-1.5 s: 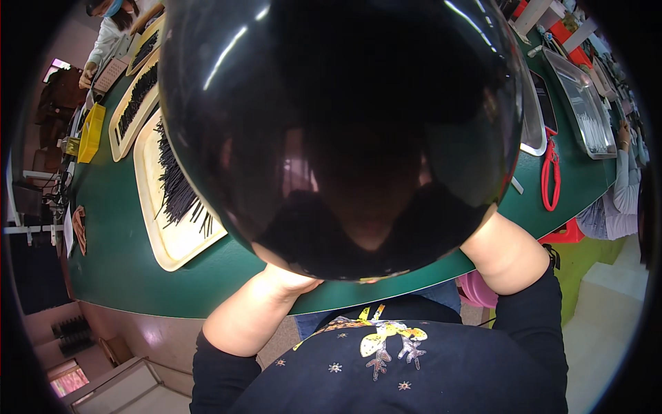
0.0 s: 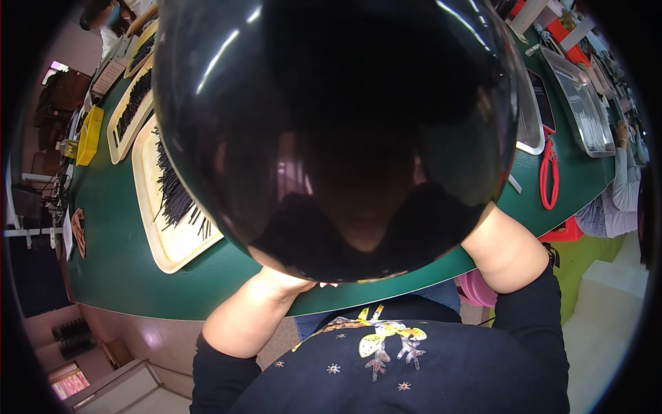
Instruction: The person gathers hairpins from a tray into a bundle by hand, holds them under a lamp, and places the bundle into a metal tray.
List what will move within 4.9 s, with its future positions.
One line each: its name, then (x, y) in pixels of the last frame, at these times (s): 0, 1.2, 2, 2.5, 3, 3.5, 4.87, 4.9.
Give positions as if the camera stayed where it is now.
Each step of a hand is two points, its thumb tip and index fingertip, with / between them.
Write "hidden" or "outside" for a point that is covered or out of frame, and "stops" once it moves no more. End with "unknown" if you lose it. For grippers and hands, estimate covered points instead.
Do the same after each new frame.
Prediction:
left hand: (310, 208)/(338, 217) (326, 210)/(345, 212) (302, 208)/(329, 213) (316, 212)/(341, 213) (313, 209)/(344, 209) (335, 206)/(361, 210) (312, 207)/(335, 210) (313, 207)/(336, 210)
right hand: (379, 161)/(369, 179) (343, 188)/(346, 187) (359, 175)/(355, 191) (361, 169)/(359, 189) (351, 188)/(353, 202) (345, 201)/(335, 186) (374, 163)/(373, 185) (368, 166)/(367, 185)

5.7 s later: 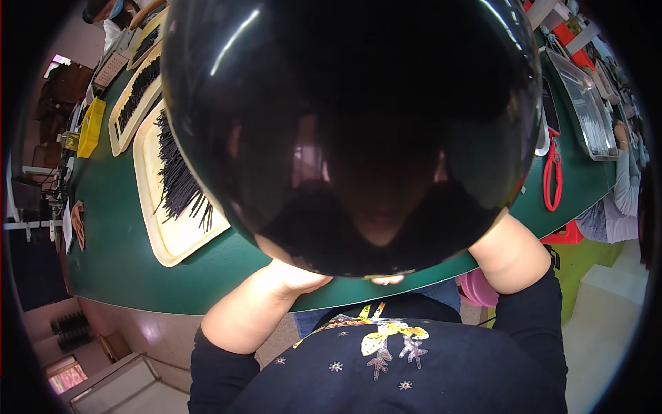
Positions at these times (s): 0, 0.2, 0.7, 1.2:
left hand: (332, 209)/(366, 231) (341, 217)/(364, 248) (328, 213)/(346, 224) (366, 224)/(376, 226)
right hand: (388, 133)/(380, 165) (362, 178)/(353, 185) (381, 164)/(396, 173) (456, 58)/(441, 82)

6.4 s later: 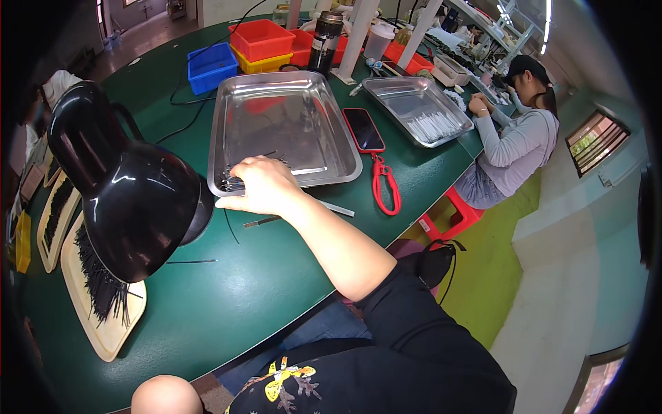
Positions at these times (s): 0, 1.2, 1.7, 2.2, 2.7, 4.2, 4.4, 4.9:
right hand: (221, 206)/(239, 176) (248, 181)/(256, 149) (242, 177)/(251, 152) (248, 166)/(255, 146) (252, 155)/(257, 141) stops

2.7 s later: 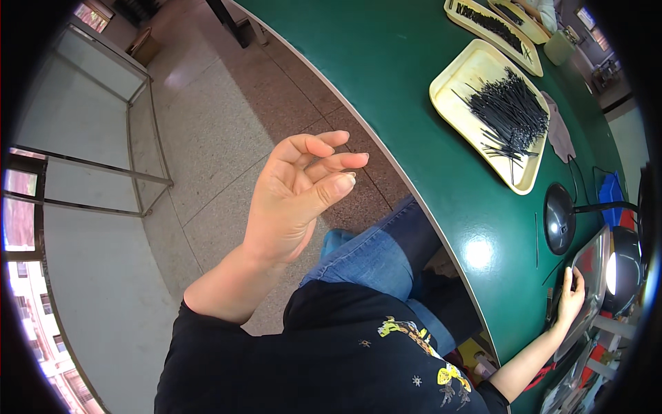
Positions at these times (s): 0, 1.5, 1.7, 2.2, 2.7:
left hand: (343, 183)/(330, 144) (314, 179)/(316, 142) (322, 174)/(319, 140) (323, 164)/(306, 138) (314, 165)/(301, 141)

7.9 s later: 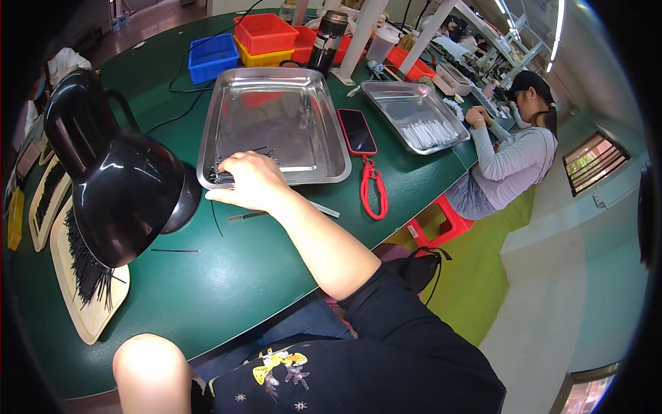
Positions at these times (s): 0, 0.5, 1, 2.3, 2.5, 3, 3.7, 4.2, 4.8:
right hand: (212, 199)/(224, 170) (209, 200)/(222, 171) (231, 182)/(238, 155) (243, 151)/(248, 138) (242, 150)/(247, 137) (243, 149)/(247, 137) (237, 175)/(244, 150) (254, 174)/(260, 142) (257, 173)/(263, 139)

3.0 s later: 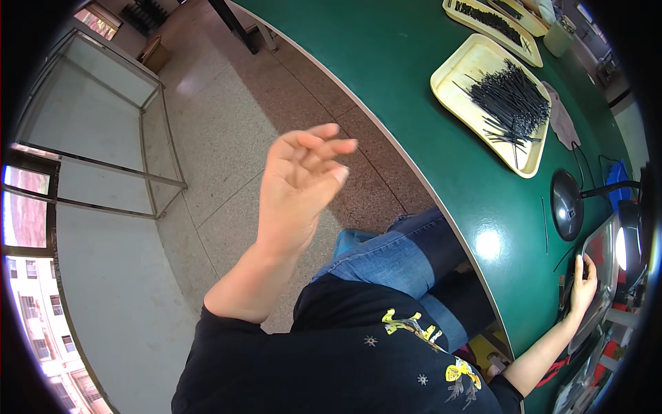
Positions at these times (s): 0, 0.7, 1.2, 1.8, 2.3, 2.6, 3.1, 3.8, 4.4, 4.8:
bundle of black hairpins: (508, 116) (508, 116) (515, 121) (499, 123) (501, 118) (491, 120) (492, 119) (503, 122) (502, 115) (503, 112)
left hand: (340, 171)/(321, 138) (436, 135)/(446, 122) (516, 139)/(501, 125) (498, 120)/(488, 116) (490, 92)/(486, 80) (488, 81)/(457, 64) (486, 78)/(456, 74) (477, 143)/(503, 87) (482, 117)/(507, 101) (483, 110)/(500, 104)
right hand: (581, 257)/(584, 254) (570, 260)/(581, 259) (566, 271)/(584, 269) (569, 276)/(586, 272) (566, 273)/(584, 269) (566, 272)/(584, 267) (566, 269)/(586, 263) (561, 268)/(582, 255) (568, 272)/(577, 267) (568, 271)/(579, 266)

